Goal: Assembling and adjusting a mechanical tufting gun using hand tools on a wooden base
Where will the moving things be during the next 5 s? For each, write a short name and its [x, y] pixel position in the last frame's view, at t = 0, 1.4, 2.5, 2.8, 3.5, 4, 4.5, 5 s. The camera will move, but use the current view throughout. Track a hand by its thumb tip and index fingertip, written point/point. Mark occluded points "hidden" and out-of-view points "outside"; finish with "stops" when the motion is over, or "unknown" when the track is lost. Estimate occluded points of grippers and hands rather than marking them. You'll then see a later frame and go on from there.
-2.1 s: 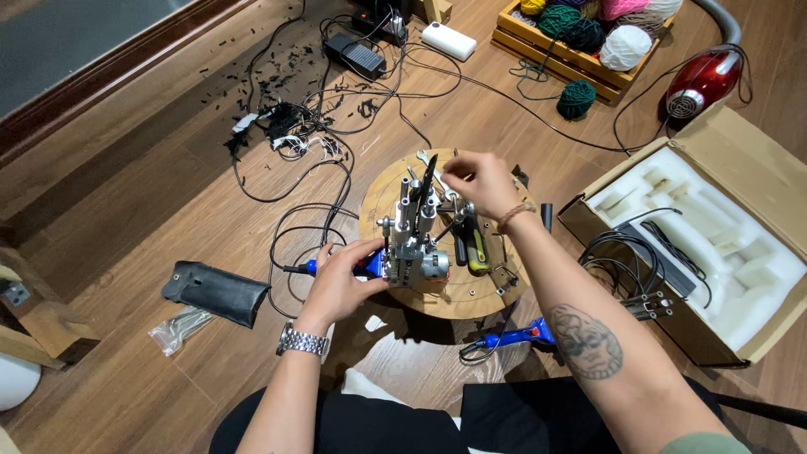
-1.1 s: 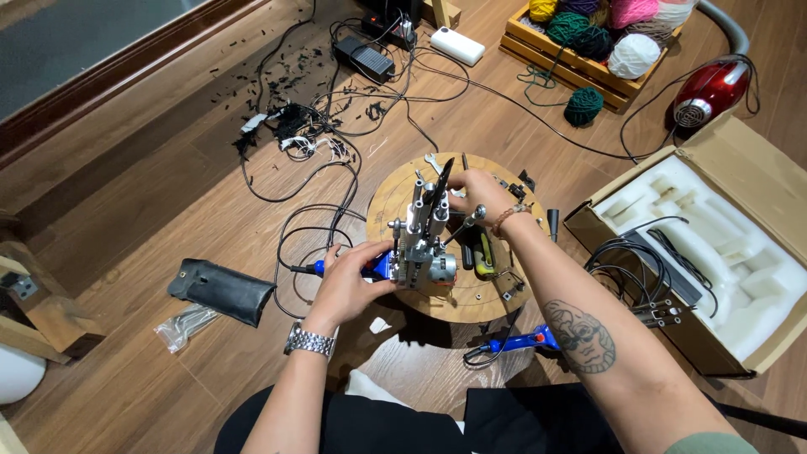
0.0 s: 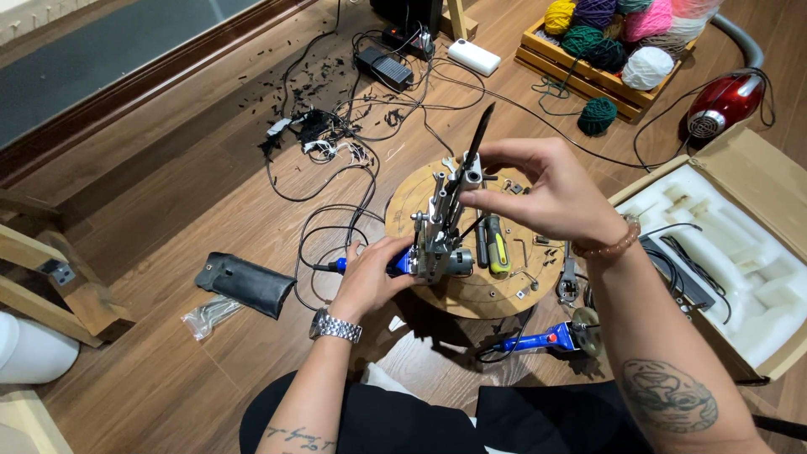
needle piece with metal block: [473, 161] [475, 166] [533, 173] [537, 193] [540, 245] [489, 295] [482, 294] [482, 294]
right hand: [469, 201]/[459, 162] [466, 211]/[463, 157] [515, 198]/[518, 172] [534, 207]/[524, 197] [554, 245]/[527, 240] [477, 310]/[488, 285] [478, 303]/[496, 268] [546, 287]/[554, 270]

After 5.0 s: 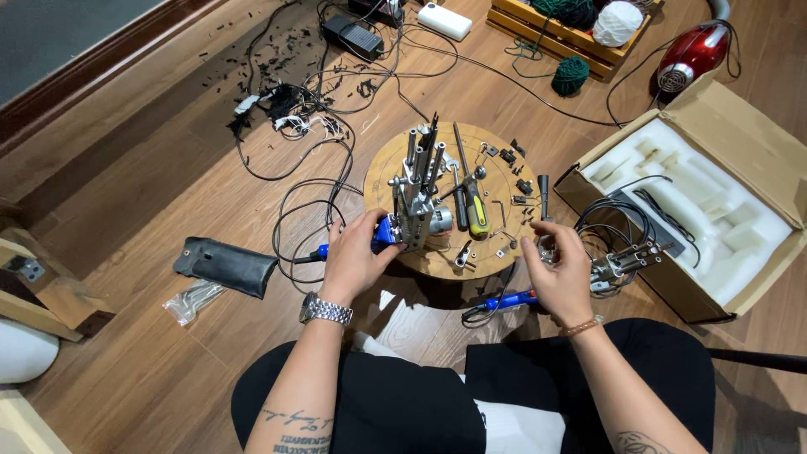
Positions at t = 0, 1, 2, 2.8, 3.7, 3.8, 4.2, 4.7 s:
tufting gun with blue handle: [411, 217] [409, 214] [403, 196] stops
small silver wrench: [448, 159] [448, 159] hidden [461, 184] [431, 171] [428, 169] [411, 162] [400, 168]
scissor slider assembly: hidden [415, 129] [423, 122] [424, 114] [420, 107] [421, 109] [426, 115] [414, 106]
right hand: [524, 242]/[531, 225] [517, 241]/[513, 233] [442, 150]/[445, 153] [469, 199]/[459, 193] [403, 162]/[422, 173] [393, 156]/[416, 172] [418, 174]/[422, 185] [412, 170]/[419, 179]

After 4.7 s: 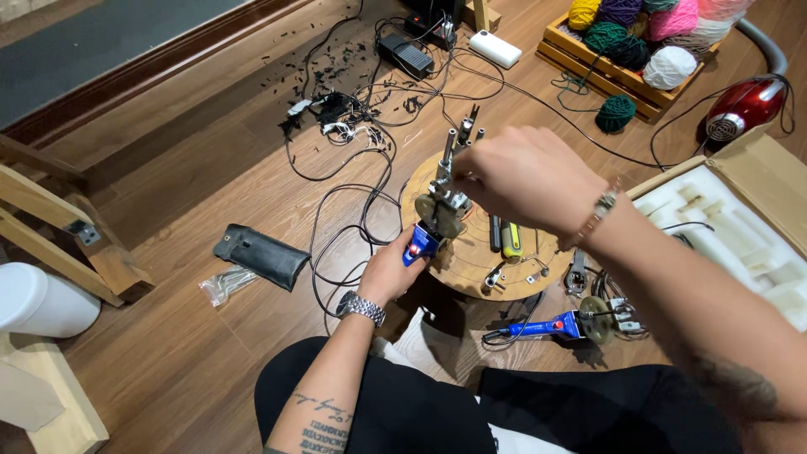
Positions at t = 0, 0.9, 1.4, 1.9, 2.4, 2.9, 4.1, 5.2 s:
small silver wrench: [453, 184] hidden hidden hidden [469, 214] [458, 219] [454, 206] [515, 187]
left hand: [428, 262]/[418, 226] [428, 264]/[418, 227] [424, 263]/[416, 228] [434, 268]/[422, 232] [431, 265]/[419, 231] [431, 266]/[421, 230] [426, 264]/[417, 229] [446, 233]/[422, 195]
right hand: [469, 187]/[473, 196] [478, 188]/[491, 199] [475, 184]/[485, 194] [428, 151]/[448, 160] [469, 231]/[467, 227] [455, 229]/[451, 223] [448, 214]/[452, 233] [525, 195]/[526, 209]

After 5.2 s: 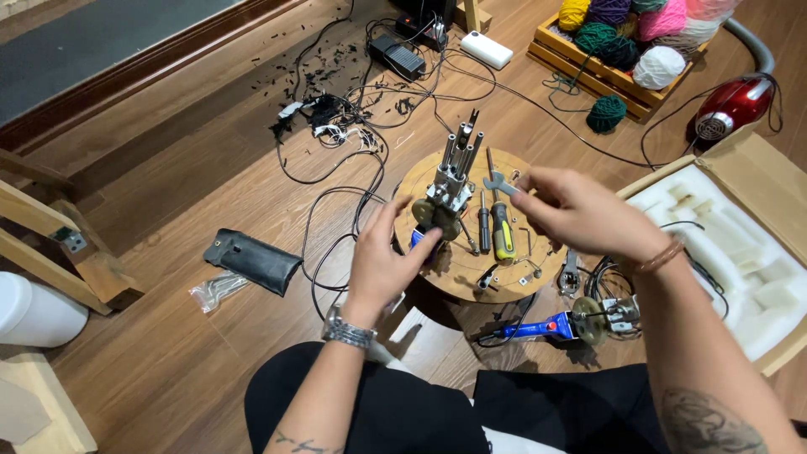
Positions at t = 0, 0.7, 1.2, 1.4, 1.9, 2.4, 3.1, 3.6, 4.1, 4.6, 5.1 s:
small silver wrench: [507, 188] [524, 212] [525, 214] [525, 215] [525, 217] [527, 216] [529, 217] [530, 218] [534, 218] [545, 221] [549, 226]
left hand: [439, 236]/[414, 197] [450, 199]/[437, 167] [456, 212]/[421, 171] [458, 212]/[427, 174] [445, 201]/[443, 187] [448, 198]/[443, 192] [447, 204]/[446, 189] [450, 203]/[446, 189] [442, 211]/[439, 212] [468, 277]/[471, 274] [462, 275]/[467, 270]
right hand: [517, 196]/[519, 209] [523, 224]/[525, 229] [523, 228]/[526, 233] [522, 230]/[525, 235] [522, 231]/[526, 235] [524, 230]/[527, 235] [525, 229]/[529, 234] [528, 230]/[531, 235] [533, 232]/[535, 237] [538, 233]/[542, 238] [545, 240]/[546, 242]

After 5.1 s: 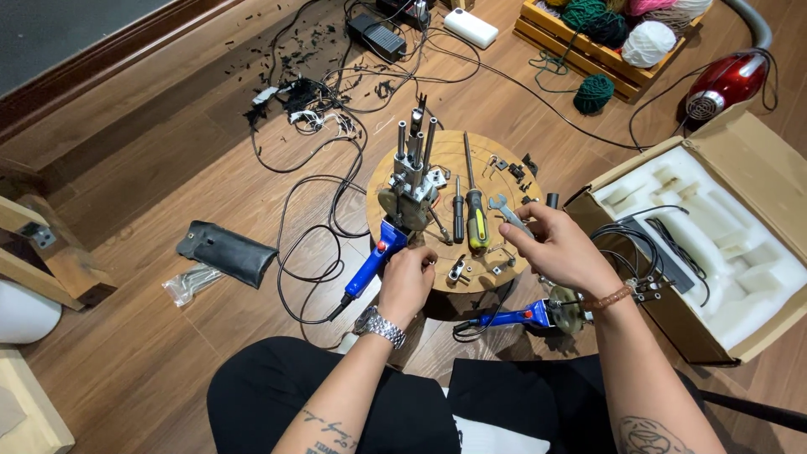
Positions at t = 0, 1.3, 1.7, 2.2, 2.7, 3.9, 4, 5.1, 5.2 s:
small silver wrench: [511, 216] [527, 221] [505, 255] [526, 209] [459, 175] [443, 169] stops
left hand: [431, 266]/[437, 260] [432, 274]/[437, 266] [434, 280]/[435, 269] [434, 252]/[431, 244] [405, 187]/[393, 169] [396, 194]/[397, 175] [391, 191]/[398, 173] [401, 197]/[404, 179] [399, 196]/[404, 180]
right hand: [506, 230]/[508, 232] [532, 235]/[517, 237] [515, 272]/[512, 255] [521, 225]/[524, 213] [428, 192]/[434, 179] [412, 183]/[419, 167] stops

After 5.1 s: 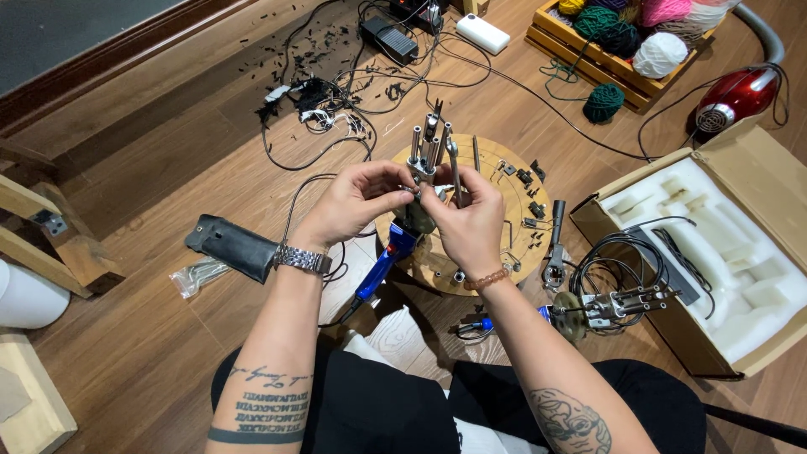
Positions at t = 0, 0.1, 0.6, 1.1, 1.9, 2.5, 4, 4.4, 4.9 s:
small silver wrench: [455, 173] [454, 172] [455, 171] [456, 175] [459, 187] [457, 185] [538, 217] [528, 276] [533, 322]
scissor slider assembly: [432, 125] [431, 124] [431, 122] [432, 123] [431, 125] [433, 118] [442, 253] [435, 280] [436, 278]
left hand: [413, 198]/[417, 180] [412, 196]/[417, 181] [365, 177]/[363, 167] [358, 209]/[349, 209] [433, 185]/[406, 160] [435, 176]/[407, 148] [430, 275]/[454, 242] [433, 298]/[452, 284] [435, 304]/[449, 286]
right hand: [424, 187]/[434, 171] [423, 185]/[432, 170] [421, 186]/[431, 171] [420, 188]/[430, 172] [425, 207]/[438, 184] [422, 203]/[434, 178] [513, 231]/[522, 220] [531, 300]/[528, 281] [536, 342]/[534, 324]

